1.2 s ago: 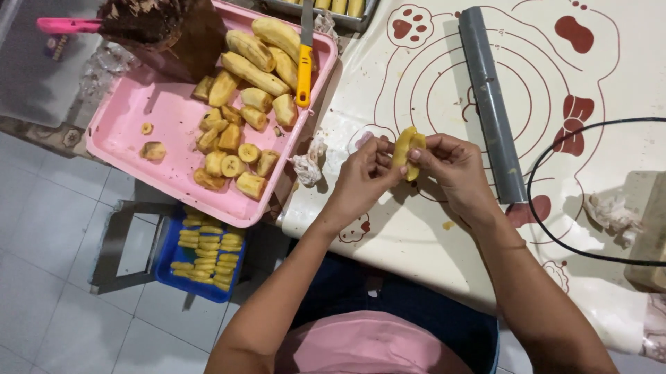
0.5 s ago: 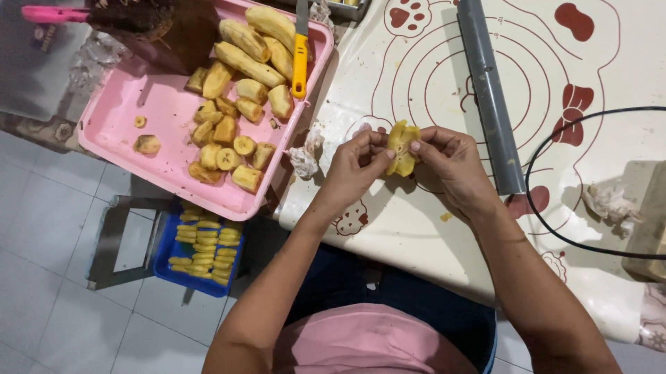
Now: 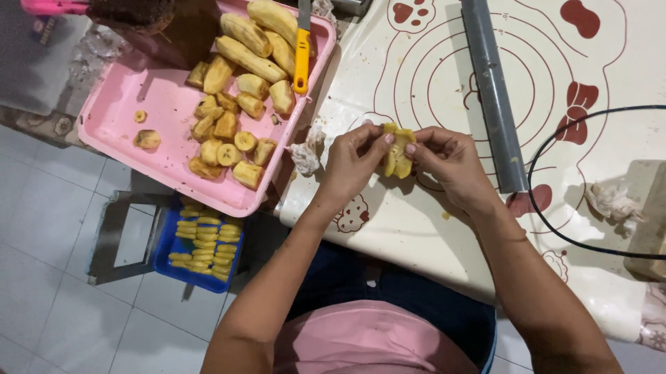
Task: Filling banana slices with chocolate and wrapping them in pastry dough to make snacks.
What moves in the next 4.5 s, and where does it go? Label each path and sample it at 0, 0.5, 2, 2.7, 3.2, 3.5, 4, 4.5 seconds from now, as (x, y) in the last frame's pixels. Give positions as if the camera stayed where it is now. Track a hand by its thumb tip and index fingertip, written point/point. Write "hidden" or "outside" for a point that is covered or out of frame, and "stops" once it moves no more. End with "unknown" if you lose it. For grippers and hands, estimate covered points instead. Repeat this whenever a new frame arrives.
yellow pastry dough piece: (399, 151) (397, 149) (404, 139) (405, 143) (412, 145) stops
left hand: (396, 136)/(395, 140) (403, 149)/(394, 137) (400, 149)/(391, 140) (396, 145)/(387, 144) (400, 150)/(392, 144) (399, 147)/(392, 147) (405, 153)/(394, 146) (399, 140)/(400, 141)
right hand: (403, 150)/(402, 142) (405, 149)/(404, 142) (404, 151)/(409, 135) (406, 150)/(413, 134) (401, 152)/(411, 132) (399, 152)/(410, 131) (397, 160)/(407, 137) (399, 157)/(407, 137)

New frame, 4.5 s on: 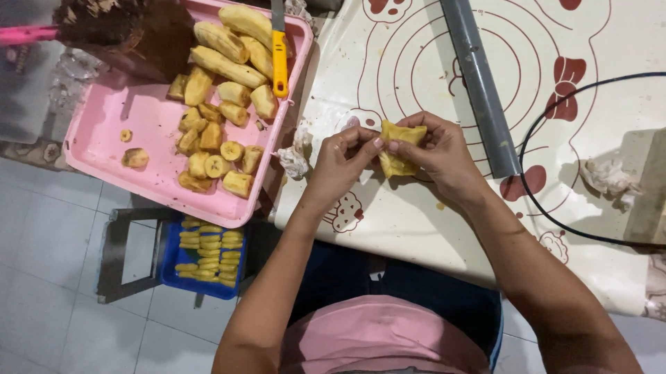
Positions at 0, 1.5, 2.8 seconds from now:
yellow pastry dough piece: (401, 148) (411, 151) (417, 130)
left hand: (384, 140)/(386, 140) (394, 136)/(394, 143) (398, 136)/(395, 111)
right hand: (385, 157)/(392, 136) (404, 162)/(411, 121) (434, 130)/(436, 106)

